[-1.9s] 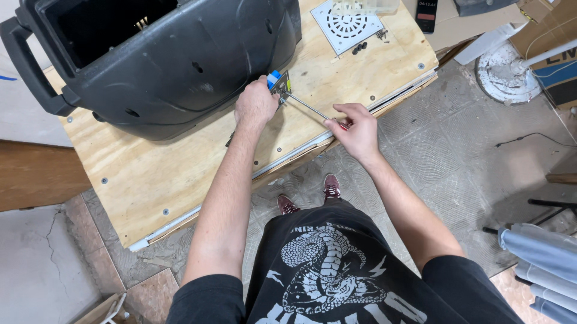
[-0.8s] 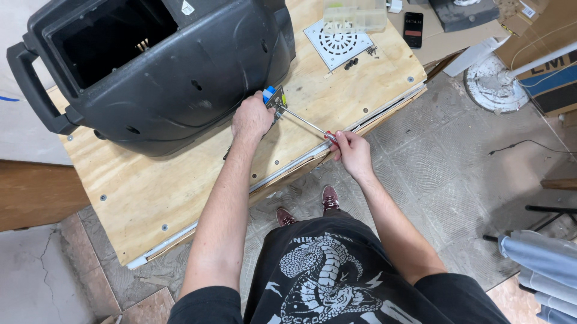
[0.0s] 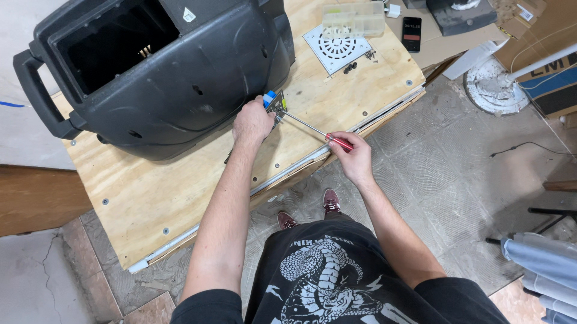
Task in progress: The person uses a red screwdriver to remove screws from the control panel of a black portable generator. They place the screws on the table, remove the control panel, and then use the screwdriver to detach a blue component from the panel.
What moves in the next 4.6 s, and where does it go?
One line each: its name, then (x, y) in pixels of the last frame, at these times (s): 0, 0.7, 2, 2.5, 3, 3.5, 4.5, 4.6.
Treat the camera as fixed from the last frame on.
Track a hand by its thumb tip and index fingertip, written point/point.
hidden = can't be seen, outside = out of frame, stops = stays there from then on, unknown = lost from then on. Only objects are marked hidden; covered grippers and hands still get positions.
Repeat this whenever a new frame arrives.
right hand: (331, 145)/(334, 136) (331, 147)/(335, 133) (335, 141)/(330, 147) (330, 143)/(332, 136) (328, 146)/(331, 139) (327, 146)/(330, 139) (323, 150)/(328, 145) (324, 147)/(324, 149)

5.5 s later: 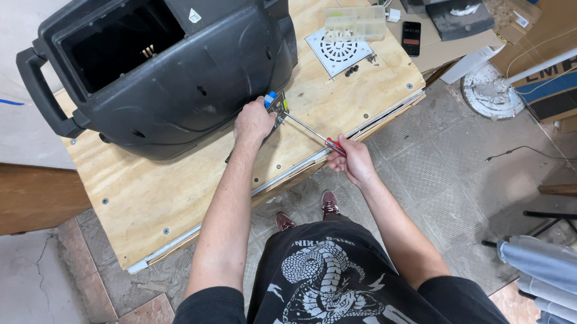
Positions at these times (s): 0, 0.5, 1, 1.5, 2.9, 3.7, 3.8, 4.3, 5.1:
right hand: (340, 137)/(333, 143) (343, 136)/(343, 129) (332, 144)/(337, 133) (329, 147)/(334, 136) (330, 148)/(333, 144) (326, 151)/(331, 144) (326, 149)/(329, 146) (324, 151)/(326, 148) (329, 144)/(331, 136)

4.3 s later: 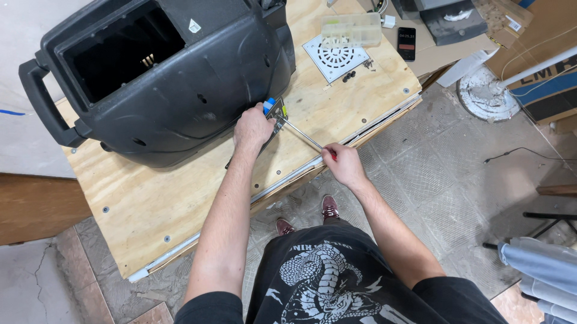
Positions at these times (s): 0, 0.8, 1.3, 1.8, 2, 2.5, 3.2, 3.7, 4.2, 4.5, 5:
red-handled screwdriver: (311, 141) (314, 140) (312, 140) (312, 139) (312, 140) (313, 140) (316, 119) (305, 112) (312, 115) stops
right hand: (322, 155)/(324, 152) (327, 148)/(329, 140) (326, 149)/(324, 143) (323, 154)/(325, 143) (324, 153)/(323, 149) (324, 156)/(324, 147) (324, 135)/(324, 129) (311, 129)/(314, 122) (284, 113)/(282, 124) (282, 113)/(281, 120) (291, 125)/(292, 124)

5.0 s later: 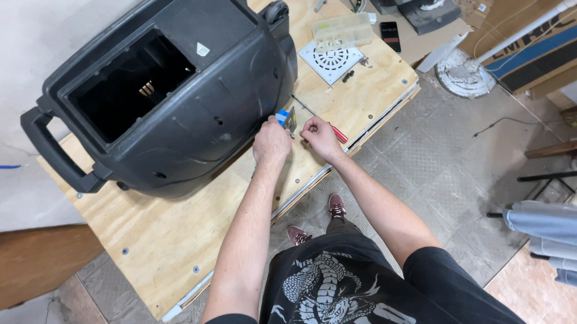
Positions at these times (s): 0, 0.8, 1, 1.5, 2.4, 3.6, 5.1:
small metal screw: (301, 133) (348, 113) (364, 97) (373, 68) (377, 66) (377, 63) hidden
right hand: (304, 134)/(305, 132) (350, 115)/(348, 109) (367, 99)/(365, 95) (375, 73)/(377, 70) (375, 72)/(378, 68) (377, 68)/(376, 63) (375, 75)/(378, 64)

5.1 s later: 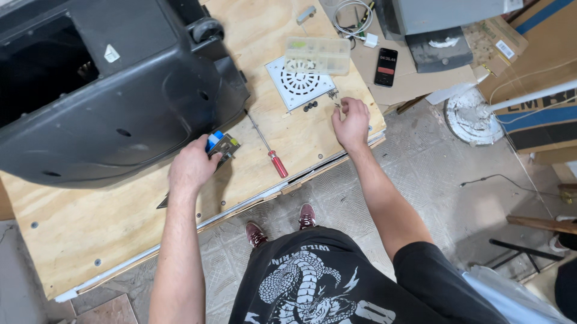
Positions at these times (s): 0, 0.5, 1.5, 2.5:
left hand: (218, 158)/(206, 142) (222, 157)/(212, 141) (212, 183)/(211, 161) (224, 188)/(221, 173)
right hand: (333, 114)/(339, 104) (254, 151)/(255, 147) (243, 171)/(246, 159) (241, 180)/(247, 165)

